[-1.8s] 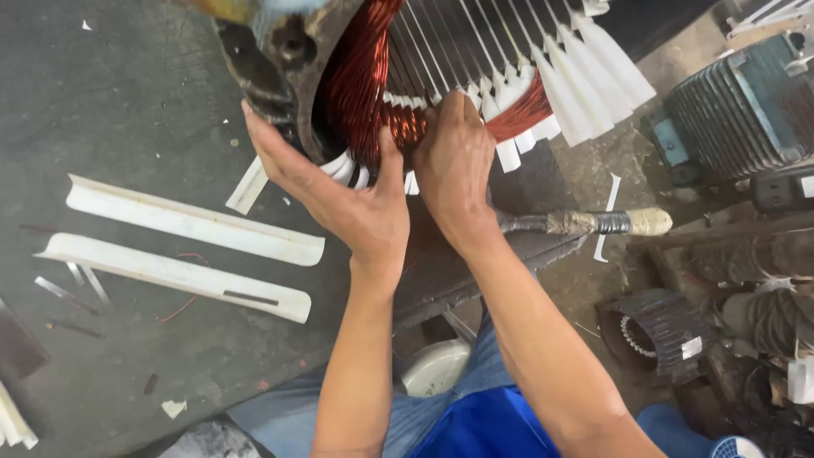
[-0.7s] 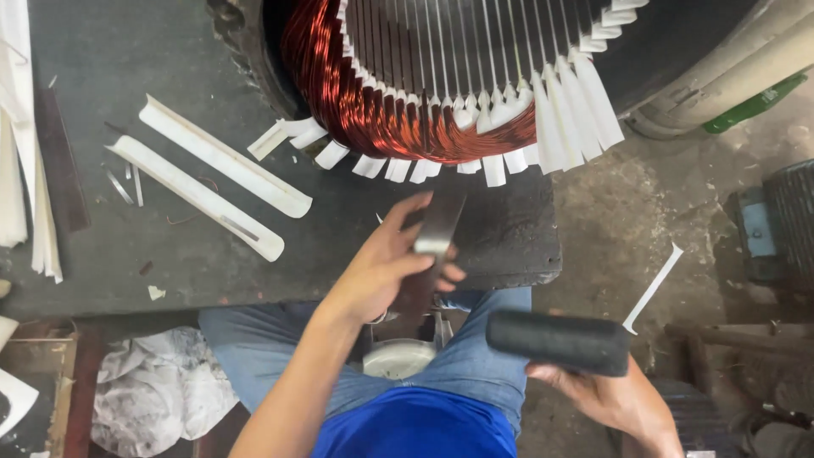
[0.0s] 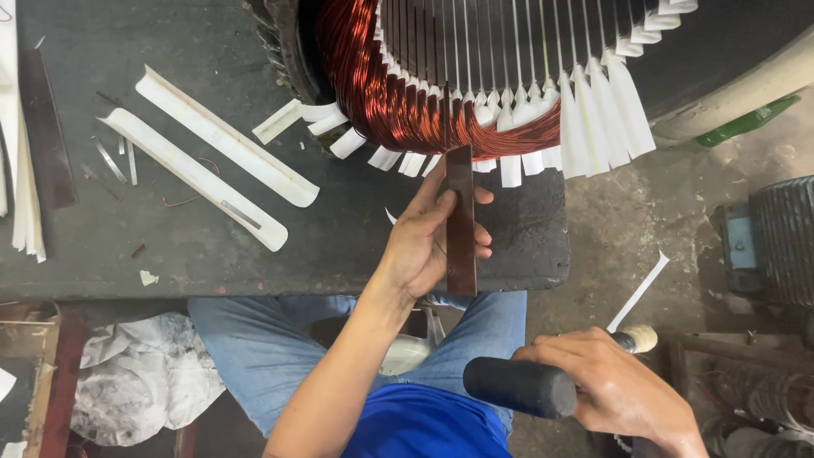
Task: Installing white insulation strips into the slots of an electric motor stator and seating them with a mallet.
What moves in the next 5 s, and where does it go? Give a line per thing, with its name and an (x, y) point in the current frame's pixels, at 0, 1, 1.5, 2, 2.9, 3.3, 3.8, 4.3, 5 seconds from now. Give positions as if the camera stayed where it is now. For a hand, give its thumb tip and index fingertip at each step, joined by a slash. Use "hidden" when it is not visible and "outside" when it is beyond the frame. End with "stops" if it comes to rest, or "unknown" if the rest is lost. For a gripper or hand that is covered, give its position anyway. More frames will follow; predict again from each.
black rubber mallet with taped handle: (560, 375) (527, 351) (528, 334) (544, 319) (540, 304) (591, 356) (599, 287) (554, 132) (514, 82)
flat brown fibre bar: (460, 220) (456, 218) (455, 218) (455, 214) (456, 212) (430, 352) (451, 180) (454, 130) (457, 121)
left hand: (450, 195)/(458, 156) (445, 141)/(462, 157) (444, 141)/(461, 156) (444, 138)/(461, 152) (445, 136)/(463, 148) (432, 265)/(453, 293) (440, 188)/(467, 210) (447, 140)/(473, 147) (451, 133)/(475, 138)
right hand: (554, 378)/(517, 368) (479, 393)/(464, 356) (488, 360)/(475, 329) (494, 337)/(486, 303) (506, 323)/(501, 286) (571, 370)/(576, 362) (565, 297)/(568, 282) (515, 142)/(547, 135) (503, 88)/(524, 10)

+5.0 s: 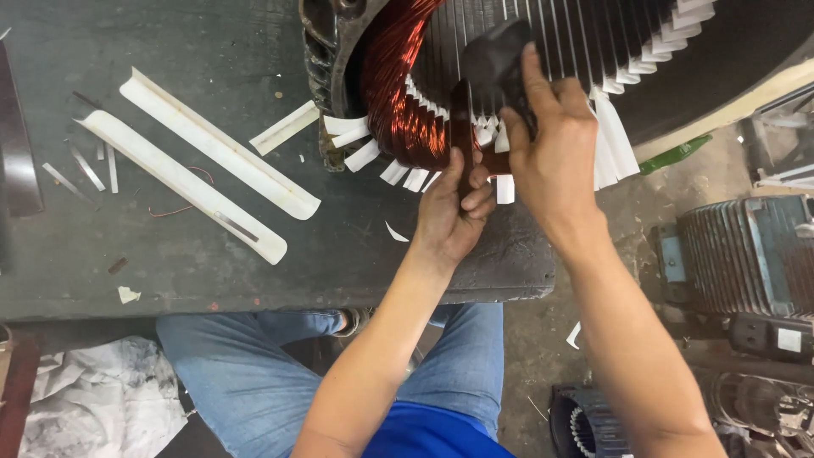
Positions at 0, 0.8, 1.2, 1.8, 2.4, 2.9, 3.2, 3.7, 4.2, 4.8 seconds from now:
black rubber mallet with taped handle: (519, 108) (529, 117) (517, 120) (562, 310) (534, 252) stops
flat brown fibre bar: (462, 140) (464, 151) (464, 151) (477, 280) (426, 171) (446, 159) (443, 159) (447, 187) (442, 162) (442, 155)
left hand: (457, 151)/(478, 157) (456, 153)/(482, 164) (453, 150)/(479, 159) (477, 289)/(476, 265) (438, 174)/(445, 187) (449, 159)/(456, 165) (457, 167)/(466, 177) (463, 189)/(475, 214) (455, 168)/(468, 191) (458, 155)/(472, 187)
right hand: (509, 113)/(535, 47) (513, 130)/(548, 73) (506, 133)/(531, 88) (549, 284)/(547, 322) (471, 155)/(470, 173) (447, 130)/(445, 135) (449, 133)/(454, 147) (453, 158)/(465, 152) (448, 131)/(456, 115) (447, 123)/(446, 119)

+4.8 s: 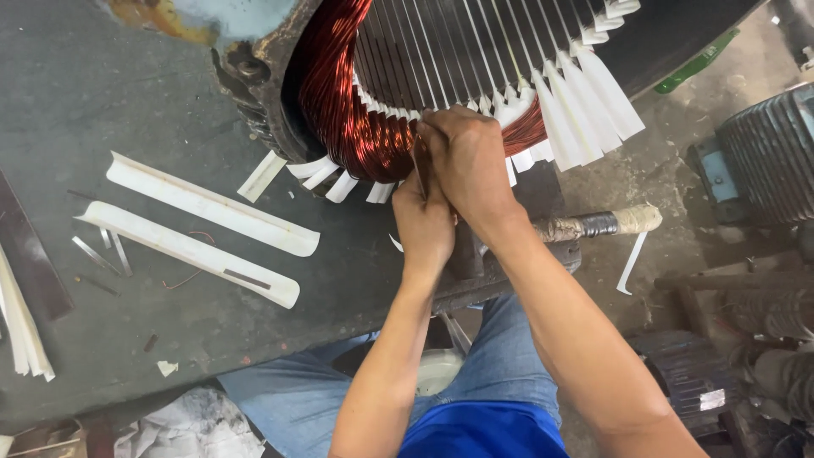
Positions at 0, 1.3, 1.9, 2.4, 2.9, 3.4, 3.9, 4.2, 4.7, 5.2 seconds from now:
black rubber mallet with taped handle: (547, 230) (547, 230) (547, 230) (537, 232) (596, 229) (608, 362) (567, 370) (572, 321) (584, 339) (575, 297)
flat brown fibre bar: (421, 165) (426, 170) (422, 162) (417, 291) (456, 245) (465, 230) stops
left hand: (438, 162)/(460, 191) (435, 176)/(435, 177) (455, 161)/(439, 157) (411, 238)/(446, 257) (426, 181)/(465, 177) (429, 171)/(467, 161) (426, 160)/(463, 160) stops
right hand: (420, 126)/(418, 123) (427, 133)/(440, 146) (425, 127)/(436, 137) (499, 274)/(499, 235) (595, 250)/(593, 262) (603, 406)/(554, 388) (524, 409)/(501, 374) (537, 347)/(513, 315) (563, 380)/(525, 346) (545, 319)/(519, 286)

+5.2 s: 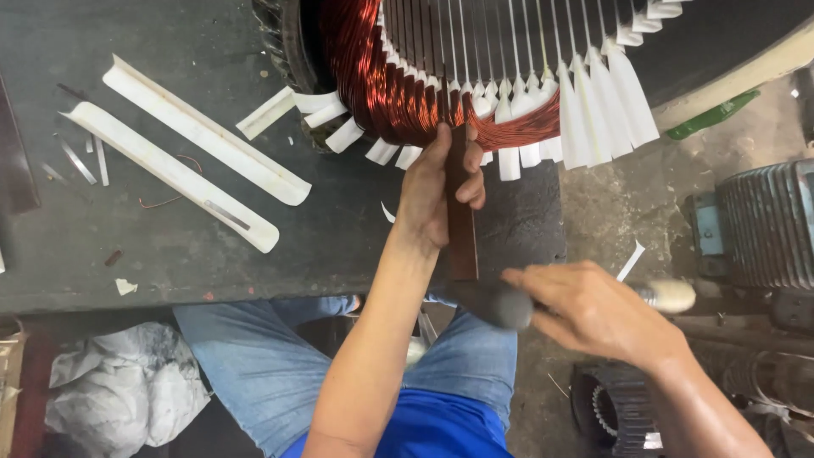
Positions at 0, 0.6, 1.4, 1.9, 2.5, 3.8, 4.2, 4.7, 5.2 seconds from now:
black rubber mallet with taped handle: (553, 302) (555, 342) (571, 312) (572, 300) (579, 312) (576, 350) (569, 345) (564, 297) (548, 326)
flat brown fibre bar: (460, 204) (464, 199) (425, 241) (443, 124) (440, 134) (469, 179) (465, 180) stops
left hand: (441, 124)/(476, 135) (444, 120)/(476, 131) (416, 169)/(447, 190) (452, 140)/(433, 120) (409, 146)/(417, 154) (466, 139)/(489, 134) (462, 137)/(487, 131) (459, 131)/(481, 135) (457, 127)/(479, 130)
right hand: (521, 311)/(502, 274) (518, 376)/(493, 335) (533, 322)/(518, 297) (528, 313)/(539, 301) (538, 324)/(549, 316) (541, 364)/(528, 326) (535, 364)/(517, 321) (533, 309)/(526, 306) (512, 349)/(494, 325)

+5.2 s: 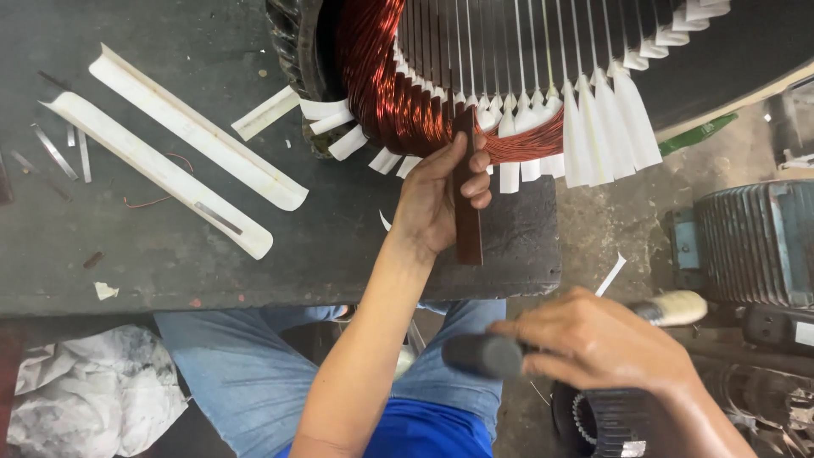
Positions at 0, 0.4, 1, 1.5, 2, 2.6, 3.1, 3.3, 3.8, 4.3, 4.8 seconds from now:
black rubber mallet with taped handle: (547, 340) (549, 332) (564, 333) (543, 307) (546, 290) (550, 337) (548, 290) (550, 288) (553, 267) (566, 296) (572, 281)
flat brown fibre bar: (466, 186) (470, 180) (468, 180) (469, 175) (474, 171) (468, 165) (467, 161) (470, 161) (468, 154) (468, 154) (467, 142)
left hand: (462, 138)/(484, 142) (462, 129)/(487, 134) (460, 131)/(485, 138) (462, 121)/(490, 133) (461, 117)/(492, 131) (459, 116)/(491, 134) (456, 112)/(491, 128) (459, 108)/(493, 129) (454, 113)/(494, 132) (456, 111)/(493, 127) (449, 105)/(487, 120)
right hand: (513, 362)/(494, 337) (525, 355)/(500, 315) (539, 336)/(518, 301) (502, 315)/(497, 296) (506, 293)/(516, 285) (527, 344)/(502, 303) (509, 308)/(516, 288) (516, 302)/(521, 280) (517, 277)/(543, 280) (528, 309)/(527, 303) (525, 306)/(572, 293)

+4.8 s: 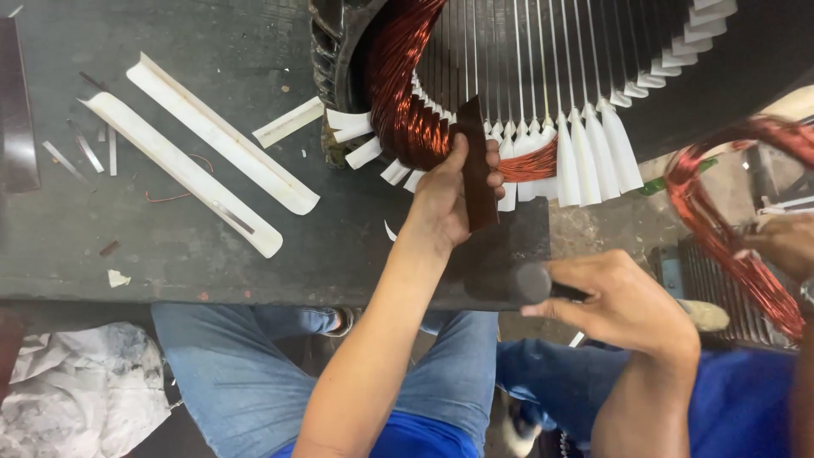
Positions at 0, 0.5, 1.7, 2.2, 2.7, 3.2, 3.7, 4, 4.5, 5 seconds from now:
black rubber mallet with taped handle: (570, 293) (573, 283) (562, 255) (564, 267) (553, 260) (543, 260) stops
flat brown fibre bar: (476, 165) (481, 159) (475, 151) (477, 152) (341, 240) (295, 239) (294, 239) (297, 237) (300, 236) (304, 220)
small thin brown slot wedge: hidden hidden hidden hidden hidden (423, 243) (459, 211) (492, 183) (489, 136) (465, 113)
left hand: (461, 132)/(495, 147) (460, 131)/(497, 141) (462, 137)/(489, 147) (462, 133)/(489, 151) (338, 231)/(363, 249) (272, 222)/(326, 244) (276, 222)/(326, 249) (278, 220)/(326, 247) (280, 218)/(326, 245) (289, 208)/(327, 236)
right hand: (525, 316)/(569, 307) (538, 311)/(555, 301) (531, 267)/(564, 275) (536, 281)/(561, 281) (517, 229)/(520, 219) (433, 239)/(431, 244) (461, 219)/(461, 201) (502, 189)/(506, 175) (490, 148)/(498, 139) (468, 122)/(467, 115)

